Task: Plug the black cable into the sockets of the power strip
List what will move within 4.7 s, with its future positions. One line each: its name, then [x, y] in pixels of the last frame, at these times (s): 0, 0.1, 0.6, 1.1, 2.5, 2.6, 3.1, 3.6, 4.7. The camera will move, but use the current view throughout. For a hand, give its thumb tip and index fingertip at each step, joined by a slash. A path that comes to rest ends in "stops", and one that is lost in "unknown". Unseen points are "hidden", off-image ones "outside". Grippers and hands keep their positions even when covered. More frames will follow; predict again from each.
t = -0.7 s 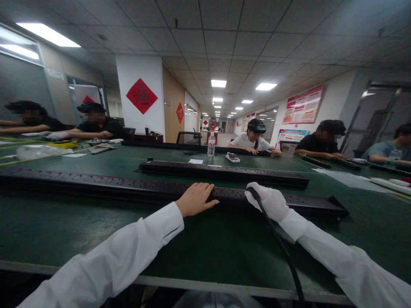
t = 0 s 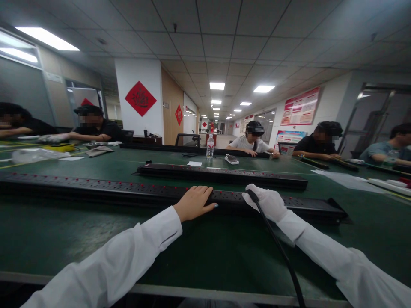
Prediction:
black power cable with plug: [279, 244] [280, 243] [277, 240] [293, 218] [262, 243] [260, 243] [265, 234] [258, 243] [257, 248]
right hand: [247, 194]/[248, 192] [246, 193]/[248, 192] [248, 189]/[251, 189] [250, 153]/[252, 156] [230, 186]/[235, 187] [230, 185]/[235, 187] [231, 172]/[238, 173] [230, 186]/[236, 187] [231, 187]/[236, 190]

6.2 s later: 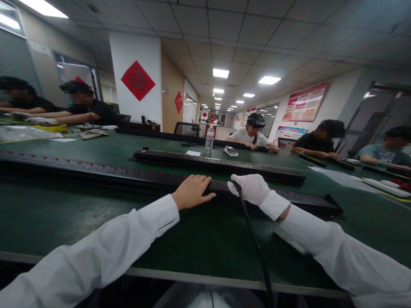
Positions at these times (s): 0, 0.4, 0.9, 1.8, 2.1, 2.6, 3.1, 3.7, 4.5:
black power cable with plug: [255, 240] [256, 240] [256, 237] [295, 236] [291, 234] [289, 239] [294, 241] stops
long black power strip: [172, 182] [172, 182] [174, 182] [188, 186] stops
right hand: [231, 182]/[237, 183] [231, 184]/[235, 183] [232, 182]/[237, 185] [258, 187]/[258, 190] stops

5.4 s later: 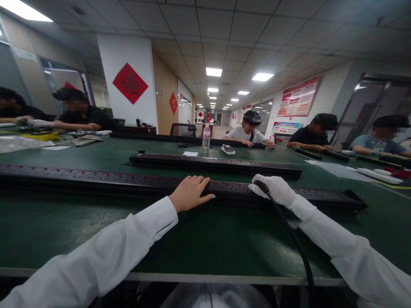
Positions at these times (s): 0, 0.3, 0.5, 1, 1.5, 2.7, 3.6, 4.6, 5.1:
black power cable with plug: [293, 234] [294, 235] [294, 235] [294, 236] [294, 235] [294, 235] [293, 233] [314, 207] [274, 230]
right hand: [254, 186]/[257, 187] [254, 186]/[257, 187] [254, 186]/[257, 187] [254, 186]/[256, 186] [254, 186]/[257, 187] [253, 186]/[256, 186] [253, 186]/[256, 186] [261, 146]/[260, 149] [241, 179]/[244, 181]

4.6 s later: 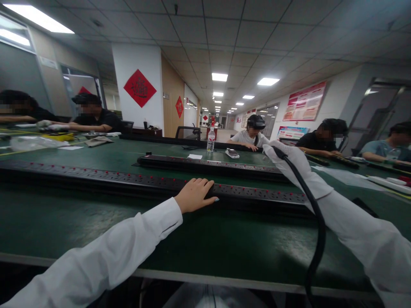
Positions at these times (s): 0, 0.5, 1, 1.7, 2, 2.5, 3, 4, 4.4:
black power cable with plug: [319, 214] [277, 236] [288, 223] [276, 237] [275, 237] [276, 239] [284, 231] [287, 229] [285, 228]
right hand: [265, 151]/[265, 154] [245, 183]/[248, 185] [248, 164]/[255, 162] [244, 187]/[247, 184] [243, 192]/[243, 183] [240, 196]/[255, 197] [241, 185]/[252, 193] [241, 181]/[245, 191] [240, 182]/[243, 191]

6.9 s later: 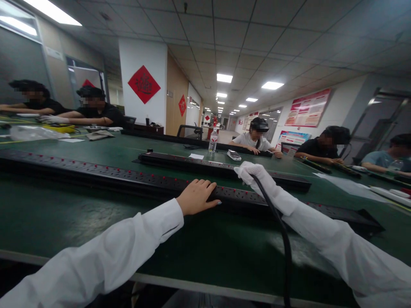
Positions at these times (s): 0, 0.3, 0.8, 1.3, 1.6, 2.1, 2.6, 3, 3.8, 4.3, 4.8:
black power cable with plug: [283, 228] [282, 230] [266, 247] [272, 242] [274, 238] [289, 230] [269, 244] [273, 245] [268, 246] [267, 244] [300, 246]
long black power strip: [193, 190] [193, 190] [194, 191] [193, 190] [194, 191] [194, 191] [193, 190] [193, 191] [193, 190] [194, 189] [207, 193]
right hand: [238, 167]/[244, 179] [235, 170]/[246, 180] [230, 190]/[239, 194] [237, 187]/[231, 179] [241, 185]/[240, 180] [244, 178]/[243, 175] [238, 187]/[238, 186] [237, 187]/[238, 187] [234, 192]/[237, 189] [237, 191]/[240, 191] [258, 195]/[261, 197]

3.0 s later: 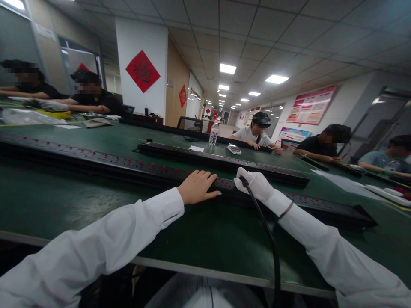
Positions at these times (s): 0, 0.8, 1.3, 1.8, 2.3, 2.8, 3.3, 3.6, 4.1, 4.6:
black power cable with plug: [271, 235] [266, 236] [265, 234] [297, 237] [299, 239] [307, 233] [309, 226] [279, 240] [280, 242] [276, 238]
long black power strip: [193, 181] [194, 181] [195, 180] [208, 184] stops
right hand: [238, 179]/[239, 179] [234, 184]/[238, 181] [237, 183]/[241, 183] [259, 188]/[261, 190] [262, 186]/[263, 188] [263, 178]/[262, 181] [263, 163]/[262, 166] [245, 182]/[247, 184] [245, 183]/[248, 184] [244, 184]/[252, 184]

